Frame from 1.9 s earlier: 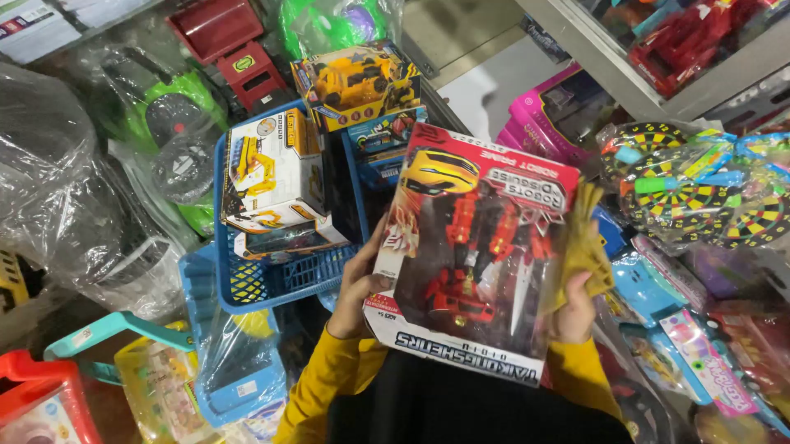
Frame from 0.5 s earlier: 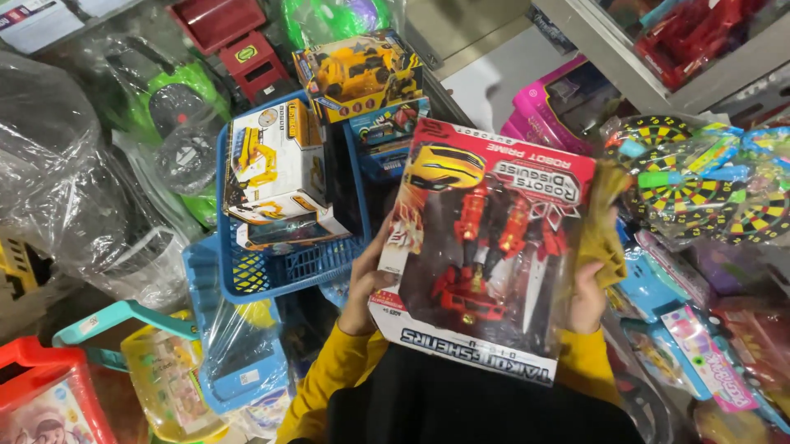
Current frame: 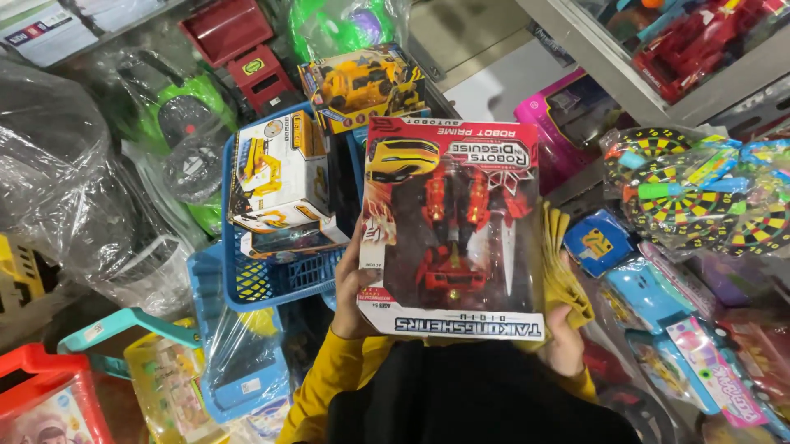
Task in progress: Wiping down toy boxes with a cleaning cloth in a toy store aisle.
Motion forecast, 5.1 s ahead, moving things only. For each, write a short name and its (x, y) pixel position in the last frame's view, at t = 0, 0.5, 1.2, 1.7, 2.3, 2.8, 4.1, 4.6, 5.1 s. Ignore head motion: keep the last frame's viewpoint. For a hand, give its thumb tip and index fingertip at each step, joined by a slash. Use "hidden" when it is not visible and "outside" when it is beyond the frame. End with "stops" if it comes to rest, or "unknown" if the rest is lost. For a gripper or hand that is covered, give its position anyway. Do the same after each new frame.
red and white robot toy box: (452, 229) (465, 238) (468, 250) (412, 181) (454, 255) (455, 245) (435, 221) (474, 272) (442, 226)
yellow cleaning cloth: (563, 269) (583, 229) (588, 223) (540, 255) (580, 188) (587, 218) (564, 277) (613, 238) (563, 280)
left hand: (365, 276)/(370, 214) (372, 286)/(373, 216) (369, 289)/(376, 226) (352, 272)/(318, 203) (280, 256)/(304, 191) (346, 274)/(349, 226) (338, 259)/(337, 206) (363, 281)/(369, 217) (342, 260)/(344, 208)
right hand: (565, 298)/(560, 257) (576, 267)/(556, 247) (586, 259)/(590, 215) (553, 263)/(535, 222) (572, 225)/(570, 200) (585, 247)/(553, 243) (577, 260)/(565, 226) (601, 266)/(580, 245) (571, 267)/(568, 227)

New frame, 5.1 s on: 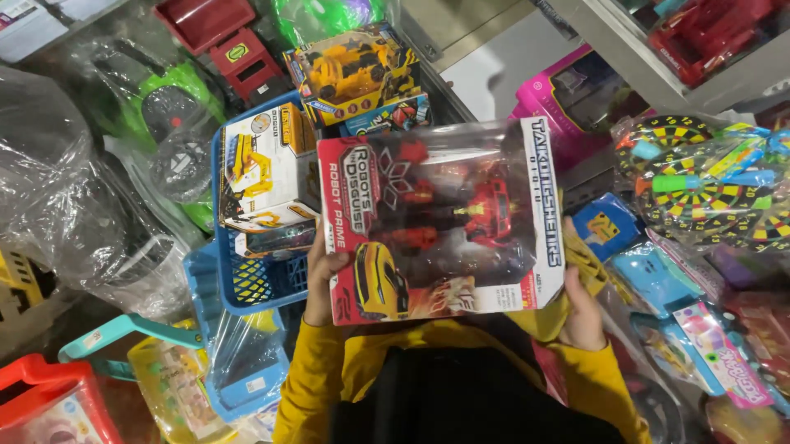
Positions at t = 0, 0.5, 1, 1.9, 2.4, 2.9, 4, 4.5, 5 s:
red and white robot toy box: (442, 222) (503, 247) (517, 211) (492, 225) (481, 226) (479, 242) (469, 217) (463, 213) (456, 212)
yellow cleaning cloth: (570, 274) (659, 211) (687, 207) (510, 238) (562, 172) (493, 178) (434, 264) (445, 265) (450, 268)
left hand: (338, 263)/(339, 205) (371, 291)/(357, 217) (414, 249)/(418, 247) (415, 287)/(402, 229) (420, 290)/(406, 224) (412, 299)/(400, 225) (354, 247)/(373, 220) (381, 237)/(381, 202) (383, 235)/(383, 200)
right hand: (579, 262)/(577, 217) (613, 226)/(649, 162) (651, 221)/(657, 183) (489, 294)/(443, 258) (502, 216)/(497, 165) (454, 249)/(412, 196) (417, 325)/(372, 292) (417, 333)/(388, 296) (436, 343)/(403, 301)

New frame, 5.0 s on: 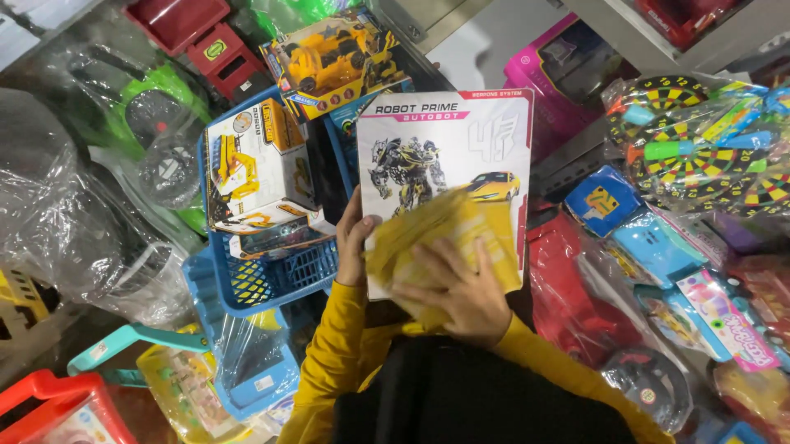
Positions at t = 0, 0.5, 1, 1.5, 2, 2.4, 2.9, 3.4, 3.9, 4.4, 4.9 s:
red and white robot toy box: (444, 191) (448, 200) (453, 208) (449, 211) (459, 213) (454, 204) (456, 201) (447, 199) (452, 206) (449, 205) (444, 207)
yellow cleaning cloth: (442, 249) (464, 257) (525, 183) (495, 173) (422, 153) (491, 184) (432, 265) (460, 252) (476, 277) (481, 228) (468, 135)
left hand: (371, 221)/(369, 184) (368, 232)/(363, 189) (374, 244)/(367, 190) (374, 248)/(367, 193) (380, 246)/(368, 192) (378, 235)/(370, 187) (371, 229)/(369, 184) (373, 228)/(360, 176) (372, 235)/(360, 178) stops
right hand: (432, 326)/(395, 286) (450, 311)/(416, 296) (471, 244)/(460, 188) (470, 233)/(440, 192) (404, 228)/(346, 196) (451, 247)/(423, 189) (420, 318)/(377, 307) (442, 319)/(402, 286) (464, 318)/(429, 310) (471, 280)/(426, 261) (420, 196)/(385, 150)

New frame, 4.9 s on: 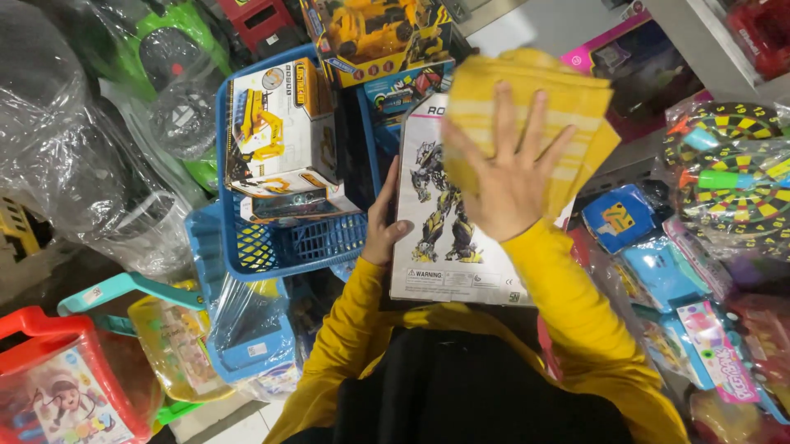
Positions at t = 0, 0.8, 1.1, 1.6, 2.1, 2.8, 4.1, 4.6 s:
red and white robot toy box: (481, 200) (483, 199) (480, 195) (483, 196) (481, 189) (479, 179) (497, 141) (454, 128)
yellow cleaning cloth: (528, 130) (573, 200) (537, 236) (477, 174) (448, 255) (527, 261) (570, 228) (537, 229)
left hand: (408, 222)/(396, 161) (404, 219)/(392, 160) (400, 215)/(391, 157) (399, 215)/(399, 166) (399, 204)/(392, 154) (405, 207)/(393, 152) (409, 196)/(390, 151) (421, 212)/(353, 175)
right hand: (462, 186)/(438, 133) (517, 250)/(509, 199) (502, 290)/(479, 249) (454, 243)/(411, 208) (426, 315)/(387, 289) (505, 299)/(478, 283) (512, 265)/(534, 242) (544, 254)/(568, 218)

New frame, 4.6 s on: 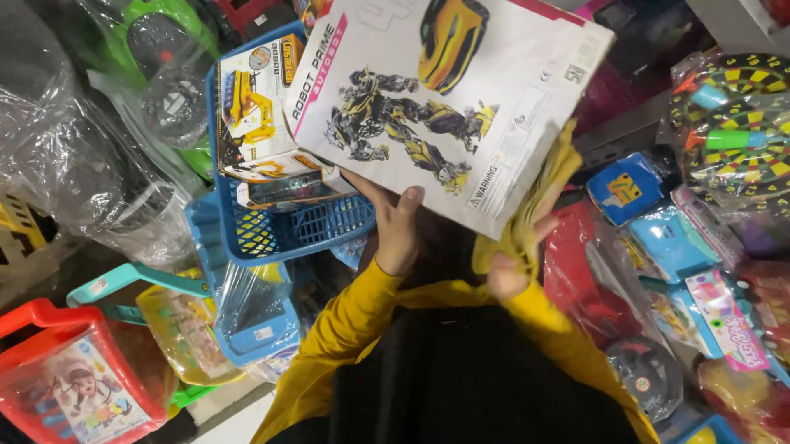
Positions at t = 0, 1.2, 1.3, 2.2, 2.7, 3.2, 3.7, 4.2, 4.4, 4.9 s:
red and white robot toy box: (447, 101) (488, 173) (504, 178) (487, 155) (487, 162) (490, 171) (488, 161) (493, 163) (504, 152) (555, 174)
yellow cleaning cloth: (537, 203) (599, 118) (533, 130) (453, 238) (576, 176) (508, 106) (468, 192) (557, 178) (548, 172) (617, 208)
left hand: (416, 191)/(345, 156) (420, 223)/(397, 133) (421, 221)/(401, 134) (399, 191)/(389, 124) (403, 210)/(384, 127) (411, 208)/(388, 121) (396, 204)/(386, 126) (431, 216)/(374, 126) (470, 235)/(393, 145) (477, 223)/(466, 157)
right hand: (545, 229)/(569, 190) (530, 150)/(518, 107) (471, 182)/(427, 160) (423, 290)/(390, 275) (518, 219)/(498, 182) (448, 168)/(411, 145) (423, 258)/(387, 221) (513, 225)/(507, 186) (505, 238)/(488, 198) (567, 238)/(649, 183)

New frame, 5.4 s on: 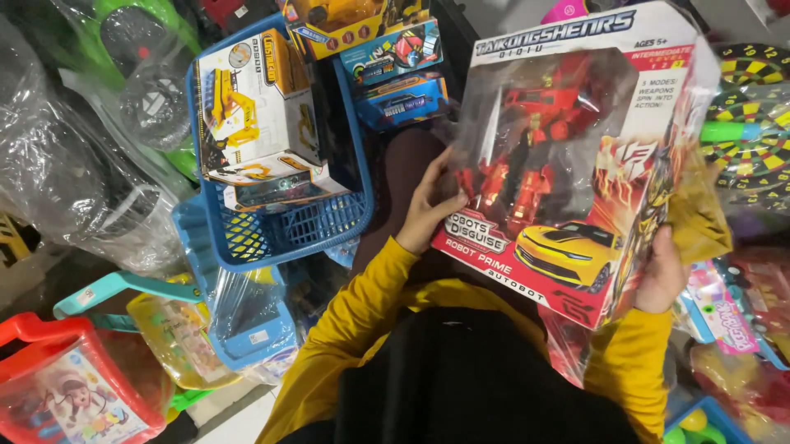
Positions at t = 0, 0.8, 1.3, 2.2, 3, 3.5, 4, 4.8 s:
red and white robot toy box: (580, 160) (512, 176) (499, 176) (509, 184) (511, 176) (494, 176) (500, 171) (475, 140)
yellow cleaning cloth: (697, 207) (592, 179) (575, 150) (519, 92) (473, 189) (582, 100) (580, 142) (512, 207)
left hand: (468, 200)/(460, 150) (419, 228)/(405, 161) (417, 235)/(401, 167) (430, 238)/(411, 170) (425, 236)/(409, 178) (435, 244)/(367, 152) (436, 228)/(381, 150) (411, 262)/(380, 186)
right hand: (668, 232)/(662, 204) (567, 245)/(560, 196) (527, 208)/(505, 148) (471, 148)/(439, 97) (458, 255)/(418, 226) (490, 176)/(481, 131) (516, 182)/(537, 125) (506, 262)/(473, 213)

